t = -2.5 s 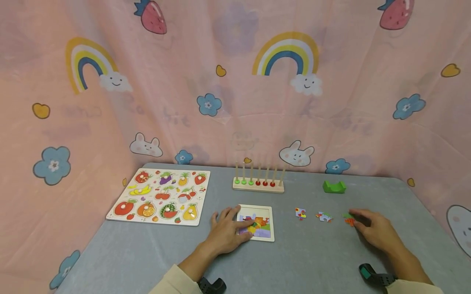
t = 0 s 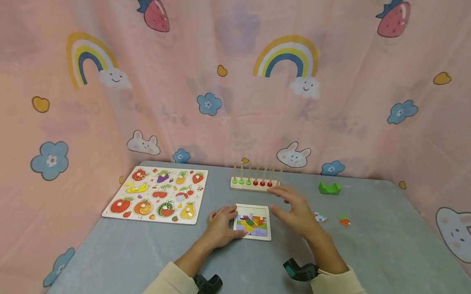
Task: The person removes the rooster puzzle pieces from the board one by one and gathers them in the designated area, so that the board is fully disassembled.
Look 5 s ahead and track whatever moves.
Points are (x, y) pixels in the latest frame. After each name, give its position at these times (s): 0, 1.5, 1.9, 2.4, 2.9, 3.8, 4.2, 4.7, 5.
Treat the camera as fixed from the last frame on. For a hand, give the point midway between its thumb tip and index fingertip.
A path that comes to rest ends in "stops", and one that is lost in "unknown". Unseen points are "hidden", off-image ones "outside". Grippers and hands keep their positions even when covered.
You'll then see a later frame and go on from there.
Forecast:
right hand: (274, 198) (251, 215) (252, 218) (254, 218) (255, 217) (250, 218) (249, 217) (251, 214) (255, 211)

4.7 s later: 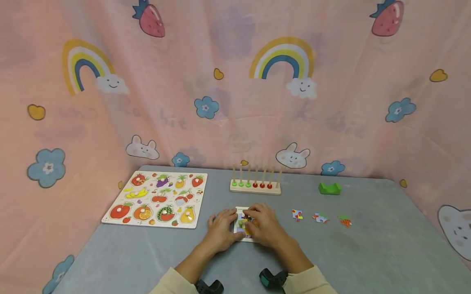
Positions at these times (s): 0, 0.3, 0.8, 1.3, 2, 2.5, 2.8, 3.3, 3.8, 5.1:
purple and green jigsaw piece: (244, 217) (248, 214) (261, 211) (281, 212) (299, 218) (301, 229) (300, 234) (300, 235) stops
right hand: (251, 217) (255, 213) (269, 210) (288, 212) (307, 221) (308, 228) (308, 232) (308, 233) (307, 234) (303, 213)

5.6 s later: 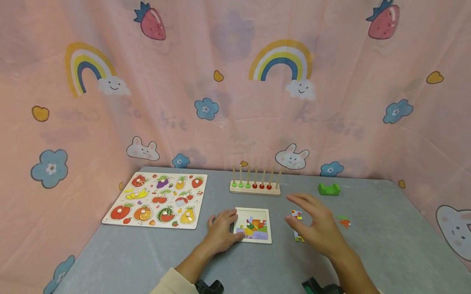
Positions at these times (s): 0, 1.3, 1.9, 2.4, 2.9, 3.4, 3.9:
right hand: (291, 207) (262, 207) (259, 213) (259, 218) (259, 221) (260, 222) (264, 221)

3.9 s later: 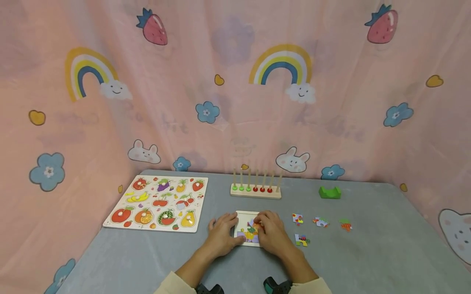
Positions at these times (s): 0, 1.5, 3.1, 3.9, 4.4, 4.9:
multicolored rooster body jigsaw piece: (253, 227) (253, 226) (315, 221) (329, 236) (327, 242) (327, 244)
right hand: (265, 225) (260, 220) (321, 219) (336, 234) (333, 238) (333, 240)

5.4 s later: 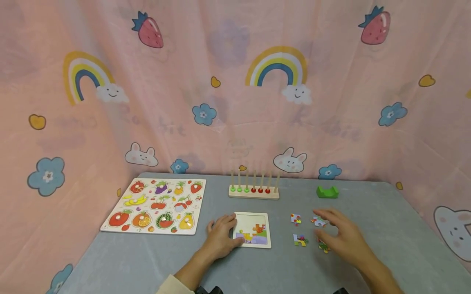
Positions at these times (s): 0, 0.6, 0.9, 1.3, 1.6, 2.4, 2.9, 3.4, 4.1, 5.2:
orange jigsaw piece: (259, 229) (259, 229) (259, 229) (259, 229) (259, 229) (260, 228) (260, 228) (261, 223) (272, 218) (315, 223)
right hand: (317, 220) (280, 210) (269, 213) (263, 221) (263, 224) (263, 227) (265, 225) (267, 220) (279, 216) (323, 223)

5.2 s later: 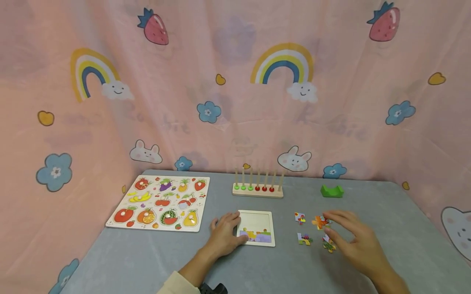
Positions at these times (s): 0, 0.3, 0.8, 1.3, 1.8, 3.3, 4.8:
orange jigsaw piece: (320, 222) (333, 226) (347, 231) (353, 238) (352, 245) hidden (355, 248)
right hand: (328, 222) (340, 224) (353, 230) (360, 235) (358, 241) (329, 217) (261, 213)

